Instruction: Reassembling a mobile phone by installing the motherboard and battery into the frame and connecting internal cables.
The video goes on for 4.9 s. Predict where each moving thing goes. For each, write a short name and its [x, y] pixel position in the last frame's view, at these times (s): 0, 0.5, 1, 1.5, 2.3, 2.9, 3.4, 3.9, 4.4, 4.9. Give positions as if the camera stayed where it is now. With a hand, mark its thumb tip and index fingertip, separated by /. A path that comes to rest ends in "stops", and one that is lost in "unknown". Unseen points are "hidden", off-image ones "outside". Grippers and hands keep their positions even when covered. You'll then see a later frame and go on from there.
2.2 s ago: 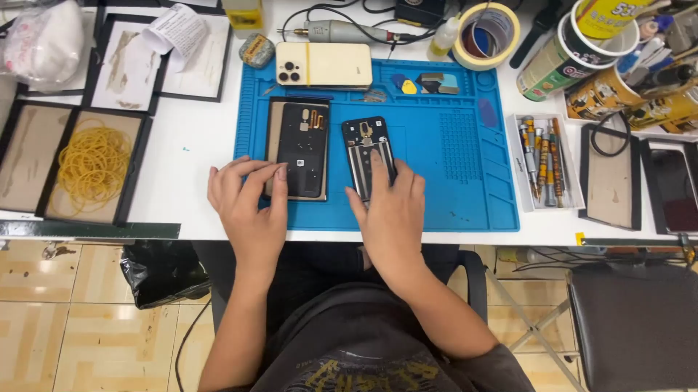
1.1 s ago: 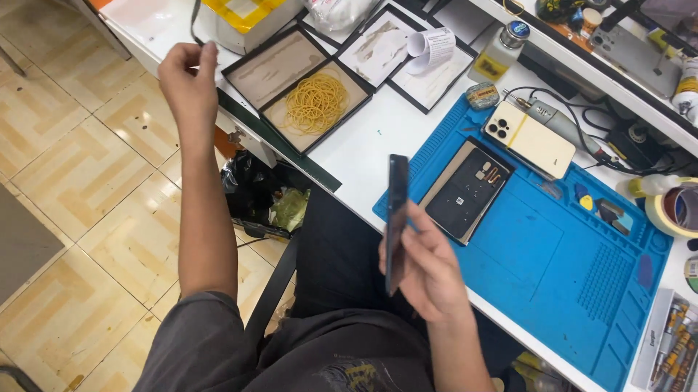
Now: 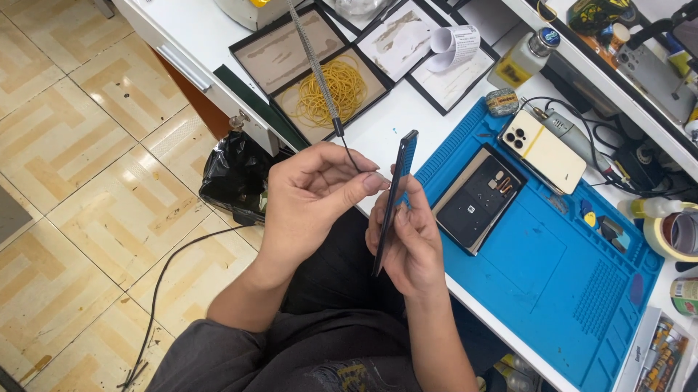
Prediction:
black smartphone: [394, 203] [403, 199] [407, 202] [411, 202] [586, 281] [594, 304] stops
thin cable with metal spring sleeve: [326, 96] [332, 105] [335, 108] [338, 112] hidden hidden hidden hidden hidden hidden
left hand: [378, 177]/[372, 162] [383, 185]/[376, 169] [386, 183]/[380, 169] [389, 183]/[381, 170] [227, 121]/[212, 127] [584, 269]/[579, 265] [575, 272]/[573, 273] [571, 270]/[571, 273] [571, 267]/[565, 266] [580, 258]/[569, 267]
right hand: [398, 212]/[393, 169] [407, 212]/[414, 174] [405, 218]/[440, 169] [406, 218]/[459, 176] [600, 290]/[621, 259] [599, 312]/[638, 288] [598, 313]/[639, 288] [595, 312]/[637, 289] [599, 312]/[640, 292] [602, 313]/[638, 293]

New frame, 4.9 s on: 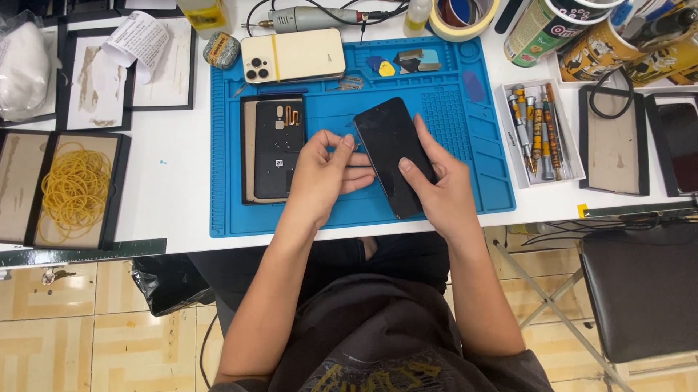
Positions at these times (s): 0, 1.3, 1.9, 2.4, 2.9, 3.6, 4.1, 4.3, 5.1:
black smartphone: [396, 157] [406, 140] [329, 110] [326, 114] [327, 116] [330, 116] [330, 116] [331, 117] [339, 125]
left hand: [349, 136]/[358, 146] [375, 180]/[414, 91] [352, 108]/[324, 32] [350, 108]/[312, 50] [352, 109]/[313, 49] [357, 116]/[317, 51] [358, 121]/[315, 51] [360, 120]/[315, 54] [364, 131]/[353, 68]
right hand: [406, 161]/[418, 117] [386, 122]/[368, 31] [379, 92]/[365, 85] [358, 166]/[354, 150] [351, 166]/[350, 154] [353, 166]/[353, 152] [355, 164]/[353, 155] [357, 163]/[353, 158] [360, 159]/[356, 149]

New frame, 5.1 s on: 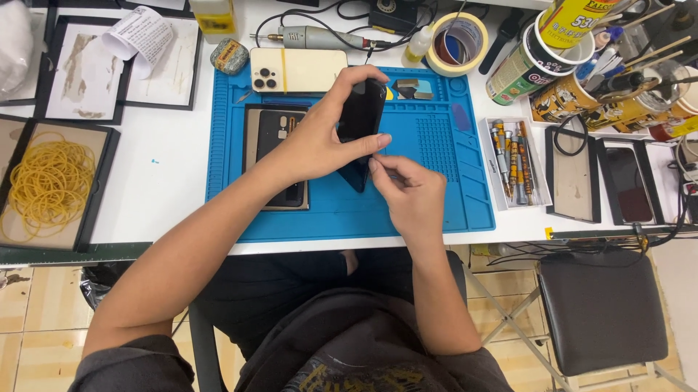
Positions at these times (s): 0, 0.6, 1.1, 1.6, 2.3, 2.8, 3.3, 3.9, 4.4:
black smartphone: [361, 133] [359, 134] [360, 134] [366, 140] [366, 143] [367, 141] [369, 140] [367, 139] [387, 150]
left hand: [389, 140]/[386, 82] [379, 117]/[379, 81] [376, 112]/[379, 82] [378, 110]/[389, 82] [379, 140]/[392, 91] [376, 168]/[396, 93] [376, 171]/[394, 97] [378, 170]/[394, 94] [390, 186]/[409, 120]
right hand: [373, 167]/[368, 157] [373, 164]/[372, 147] [374, 156]/[370, 149] [384, 148]/[382, 135] [393, 139]/[392, 123] [398, 134]/[394, 126] [401, 128]/[396, 121] [395, 125]/[392, 124] [405, 137]/[407, 148]

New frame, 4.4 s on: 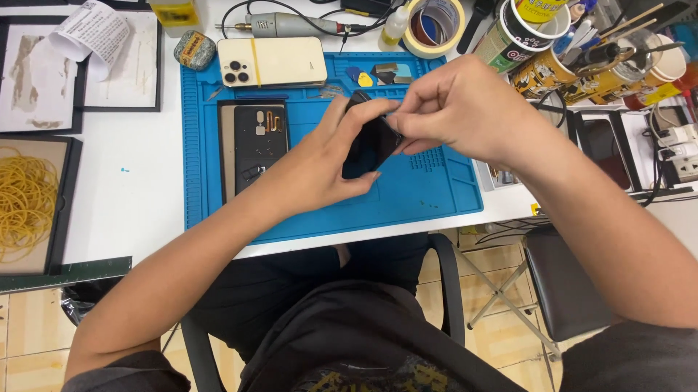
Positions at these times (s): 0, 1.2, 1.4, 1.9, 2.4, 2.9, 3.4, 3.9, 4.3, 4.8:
black smartphone: [372, 139] [376, 160] [365, 153] [343, 139] [342, 141] [346, 143] [345, 143] [347, 137] stops
left hand: [378, 177]/[392, 106] [330, 154]/[395, 113] [319, 139]/[388, 119] [327, 132]/[376, 134] [340, 121]/[377, 116] [335, 104]/[373, 81] [354, 117]/[381, 97] [360, 147]/[384, 87] [374, 157]/[388, 91] [378, 160]/[385, 89]
right hand: [389, 124]/[392, 137] [417, 156]/[412, 146] [403, 160]/[398, 151] [378, 176]/[376, 166] [366, 163]/[360, 155] [368, 178]/[365, 168] [365, 157]/[366, 150] [372, 136]/[372, 123] [377, 131]/[375, 123] [379, 125]/[377, 115]

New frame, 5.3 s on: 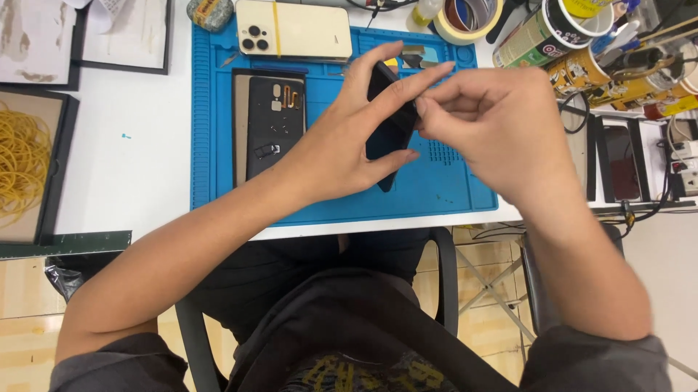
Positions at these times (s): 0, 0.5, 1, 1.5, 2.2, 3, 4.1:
black smartphone: [390, 125] [408, 129] [424, 134] [438, 158] [412, 152] [393, 126] [396, 130]
left hand: [415, 153]/[440, 71] [432, 166]/[413, 30] [436, 178]/[413, 43] [432, 196]/[437, 99] [380, 122]/[435, 118] [395, 125]/[439, 131] [405, 121]/[414, 71]
right hand: [418, 103]/[412, 112] [427, 103]/[430, 125] [428, 103]/[416, 107] [453, 125]/[444, 143] [451, 165]/[447, 154] [423, 167]/[420, 177] [413, 171]/[409, 157]

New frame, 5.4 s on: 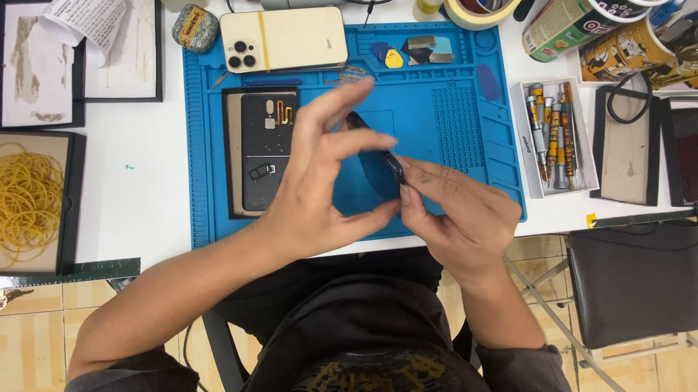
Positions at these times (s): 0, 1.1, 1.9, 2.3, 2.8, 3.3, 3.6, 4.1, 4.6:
black smartphone: [378, 166] [360, 168] [367, 170] [367, 175] [368, 171] [382, 188] [362, 170] [352, 158] [355, 157]
left hand: [406, 195]/[391, 139] [410, 195]/[394, 134] [396, 186]/[369, 98] [406, 197]/[371, 106] [399, 207]/[338, 78] [361, 178]/[393, 110] [329, 130]/[384, 106] [331, 120]/[382, 114] [341, 126]/[379, 117]
right hand: [403, 184]/[406, 172] [396, 177]/[390, 172] [396, 198]/[388, 162] [394, 199]/[374, 141] [394, 174]/[356, 126] [416, 201]/[411, 174] [405, 206]/[406, 192] [396, 204]/[395, 187] [396, 199]/[395, 189]

